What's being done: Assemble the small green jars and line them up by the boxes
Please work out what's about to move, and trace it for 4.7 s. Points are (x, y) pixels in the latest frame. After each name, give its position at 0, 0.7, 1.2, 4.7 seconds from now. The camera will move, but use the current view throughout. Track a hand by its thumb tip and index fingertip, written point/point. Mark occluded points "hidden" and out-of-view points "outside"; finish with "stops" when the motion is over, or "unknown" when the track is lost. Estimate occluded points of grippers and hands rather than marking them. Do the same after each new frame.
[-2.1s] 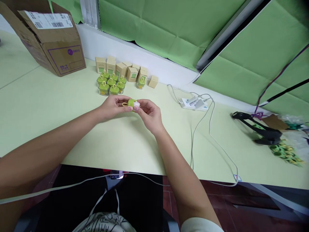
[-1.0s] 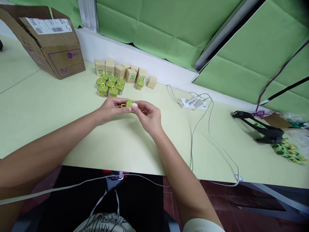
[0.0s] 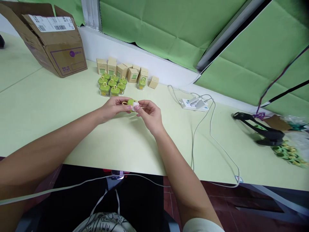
green jar lid with yellow loop and white insert: (132, 104) (118, 89) (127, 100) (128, 107)
clear jar base: hidden (124, 104) (128, 111) (129, 112)
left hand: (134, 108)/(136, 104) (124, 89)/(121, 85) (132, 104)/(130, 97) (134, 114)/(132, 106)
right hand: (135, 106)/(138, 103) (124, 113)/(126, 102) (125, 116)/(131, 107) (113, 184)/(115, 184)

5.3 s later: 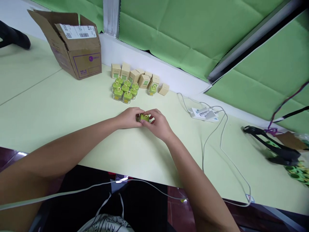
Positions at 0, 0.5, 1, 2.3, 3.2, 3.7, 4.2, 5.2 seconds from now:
green jar lid with yellow loop and white insert: (144, 118) (160, 98) (160, 92) hidden (160, 91) stops
clear jar base: (144, 122) (160, 102) (159, 95) hidden (159, 95) stops
green jar lid: (127, 95) (127, 95) (127, 95) (127, 95) (135, 104) (139, 116) (137, 115) (148, 106)
small yellow loop: (128, 93) (128, 93) (128, 93) (128, 93) hidden hidden hidden (154, 105)
left hand: (144, 124)/(146, 120) (144, 121)/(143, 115) (143, 121)/(143, 118) (144, 120)/(143, 118) (141, 120)/(135, 122) (140, 122)/(146, 112) (141, 121)/(145, 112) (145, 107)/(143, 100)
right hand: (142, 120)/(142, 115) (158, 99)/(161, 97) (159, 94)/(161, 90) unknown

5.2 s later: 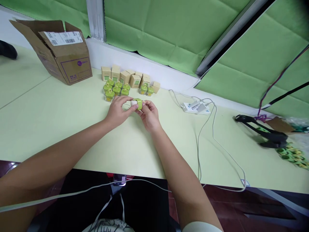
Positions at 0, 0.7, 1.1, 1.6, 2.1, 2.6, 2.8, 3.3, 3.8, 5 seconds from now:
green jar lid: (139, 104) (139, 104) (138, 104) (138, 104) (139, 105) (140, 104) (140, 104) (150, 103) (146, 104) (141, 101)
white egg-shaped insert: (134, 104) (132, 107) (132, 107) (132, 108) (132, 107) (133, 107) (134, 107) (135, 112) (133, 112) (134, 114)
left hand: (136, 106)/(134, 100) (134, 109)/(139, 102) (135, 110)/(139, 103) (133, 110)/(136, 107) (135, 110)/(137, 106) (134, 111)/(137, 106) (134, 111)/(137, 105) (136, 116)/(138, 110) (134, 115)/(136, 112) (136, 104)/(119, 107)
right hand: (142, 101)/(143, 104) (135, 103)/(133, 101) stops

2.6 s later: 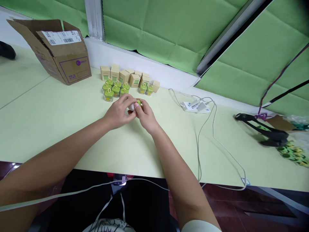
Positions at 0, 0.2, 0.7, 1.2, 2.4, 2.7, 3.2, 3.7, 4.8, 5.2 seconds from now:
green jar lid: (139, 104) (140, 104) (150, 102) (146, 103) (140, 100) (137, 101) (132, 105) (132, 106) (135, 108) (148, 107)
white egg-shaped insert: (132, 106) (134, 107) (135, 112) (133, 112) stops
small yellow loop: hidden hidden hidden hidden (145, 100) (143, 102) (138, 104) hidden hidden (129, 106)
left hand: (134, 111)/(137, 105) (134, 110)/(137, 105) (136, 115)/(137, 110) (134, 115)/(135, 111) (136, 103)/(118, 107) (133, 98)/(123, 107) (136, 107)/(133, 109) (136, 109)/(134, 110) (131, 110)/(128, 109) (128, 108)/(128, 106)

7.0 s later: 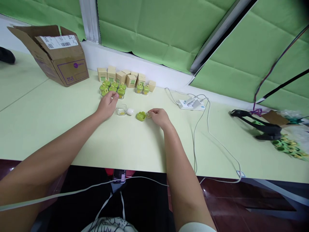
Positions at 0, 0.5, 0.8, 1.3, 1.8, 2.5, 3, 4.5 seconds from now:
green jar lid: (141, 116) (141, 116) (141, 116) (141, 116) (141, 116) (141, 116) (140, 116) (133, 109)
small yellow loop: (149, 115) (149, 116) (149, 116) (149, 116) (148, 115) (147, 114) (146, 113) (150, 104)
left hand: (119, 94)/(118, 97) (118, 93)/(105, 97) (116, 96)/(107, 99) (117, 96)/(114, 93) (117, 98)/(117, 96) (136, 116)/(132, 91) (138, 117)/(129, 119) (135, 115)/(136, 104)
right hand: (150, 113)/(147, 114) (156, 108)/(165, 109) (157, 109)/(163, 110) (156, 104)/(155, 104) (149, 117)/(147, 115) (153, 109)/(146, 107) (143, 113)/(141, 111) (144, 100)/(147, 104)

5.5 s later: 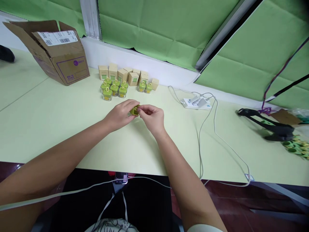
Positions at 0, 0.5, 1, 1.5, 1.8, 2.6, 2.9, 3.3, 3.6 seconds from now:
green jar lid: (135, 111) (133, 111) (133, 112) (133, 112) (135, 110) (144, 109) (142, 109) stops
left hand: (136, 113)/(140, 106) (132, 113)/(140, 108) (132, 114)/(141, 108) (133, 113)/(141, 108) (136, 113)/(141, 107) (137, 116)/(142, 105) (135, 112)/(137, 111) (132, 110)/(131, 114) (132, 110)/(131, 113)
right hand: (137, 110)/(137, 109) (137, 112)/(132, 113) (138, 113)/(132, 115) (136, 111)/(133, 110) (135, 109)/(141, 108) stops

